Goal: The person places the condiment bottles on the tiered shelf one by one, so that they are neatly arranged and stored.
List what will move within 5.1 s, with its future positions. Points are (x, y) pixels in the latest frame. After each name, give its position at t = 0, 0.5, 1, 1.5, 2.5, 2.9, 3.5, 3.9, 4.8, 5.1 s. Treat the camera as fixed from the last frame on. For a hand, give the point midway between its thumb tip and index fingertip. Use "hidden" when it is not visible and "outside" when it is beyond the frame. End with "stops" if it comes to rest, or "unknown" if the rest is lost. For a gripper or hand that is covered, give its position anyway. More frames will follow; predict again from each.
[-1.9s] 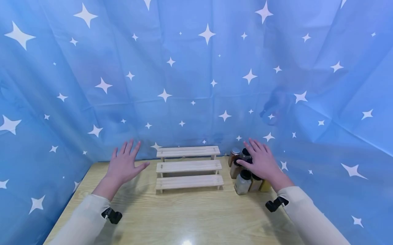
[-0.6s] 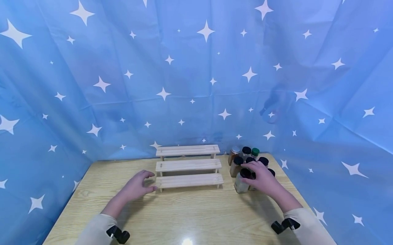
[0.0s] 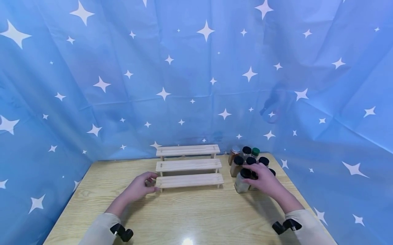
black-capped jar of white seasoning: (243, 181) (243, 181) (242, 181) (237, 175) (205, 150) (189, 144) (176, 143) (172, 142) stops
right hand: (248, 173) (248, 173) (247, 173) (242, 167) (207, 141) (192, 136) (177, 135) (173, 135) (171, 135) (175, 133)

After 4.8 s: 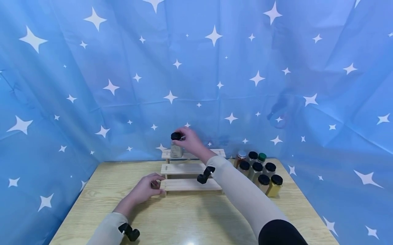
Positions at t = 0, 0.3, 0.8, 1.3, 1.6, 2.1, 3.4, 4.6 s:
black-capped jar of tan spice: (262, 183) (262, 183) (262, 183) (262, 183) (262, 183) (262, 183) (264, 187) (251, 168)
right hand: (177, 137) (181, 136) (202, 143) (227, 153) (240, 159) (260, 169) (266, 180) (249, 158)

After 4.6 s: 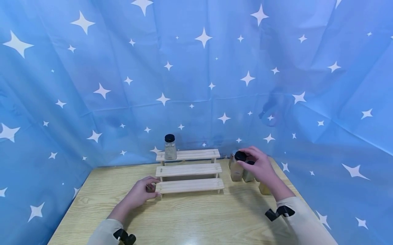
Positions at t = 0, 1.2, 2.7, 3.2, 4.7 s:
black-capped jar of tan spice: (238, 164) (198, 148) (190, 147) stops
right hand: (243, 157) (200, 140) (192, 140) (195, 138) (253, 154)

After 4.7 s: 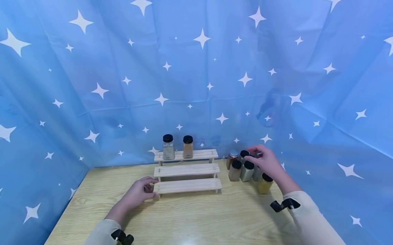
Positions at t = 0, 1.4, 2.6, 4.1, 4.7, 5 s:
black-capped jar of yellow spice: (265, 184) (264, 183) (264, 177) (230, 155) (218, 148) (213, 146)
right hand: (251, 154) (270, 176) (269, 171) (234, 148) (221, 141) (216, 139)

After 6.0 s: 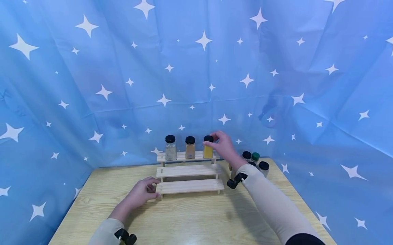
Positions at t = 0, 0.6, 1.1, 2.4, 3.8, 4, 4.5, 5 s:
black-capped jar of brown spice: (234, 175) (234, 175) (234, 175) (234, 175) (236, 170) (235, 167) (230, 163) (216, 162)
right hand: (211, 141) (210, 141) (211, 141) (242, 164) (240, 163) (240, 161) (234, 157) (220, 157)

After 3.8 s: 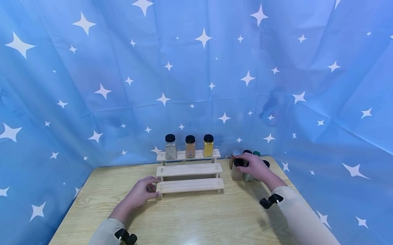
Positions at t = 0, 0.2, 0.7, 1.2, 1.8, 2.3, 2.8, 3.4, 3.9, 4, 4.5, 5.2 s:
black-capped jar of brown spice: (237, 169) (236, 167) (231, 162) (217, 162) (201, 162) (186, 162) (176, 162) (171, 164) stops
right hand: (241, 162) (241, 160) (234, 156) (221, 156) (203, 157) (188, 156) (179, 155) (173, 157) (173, 156) (173, 156) (173, 156) (179, 157)

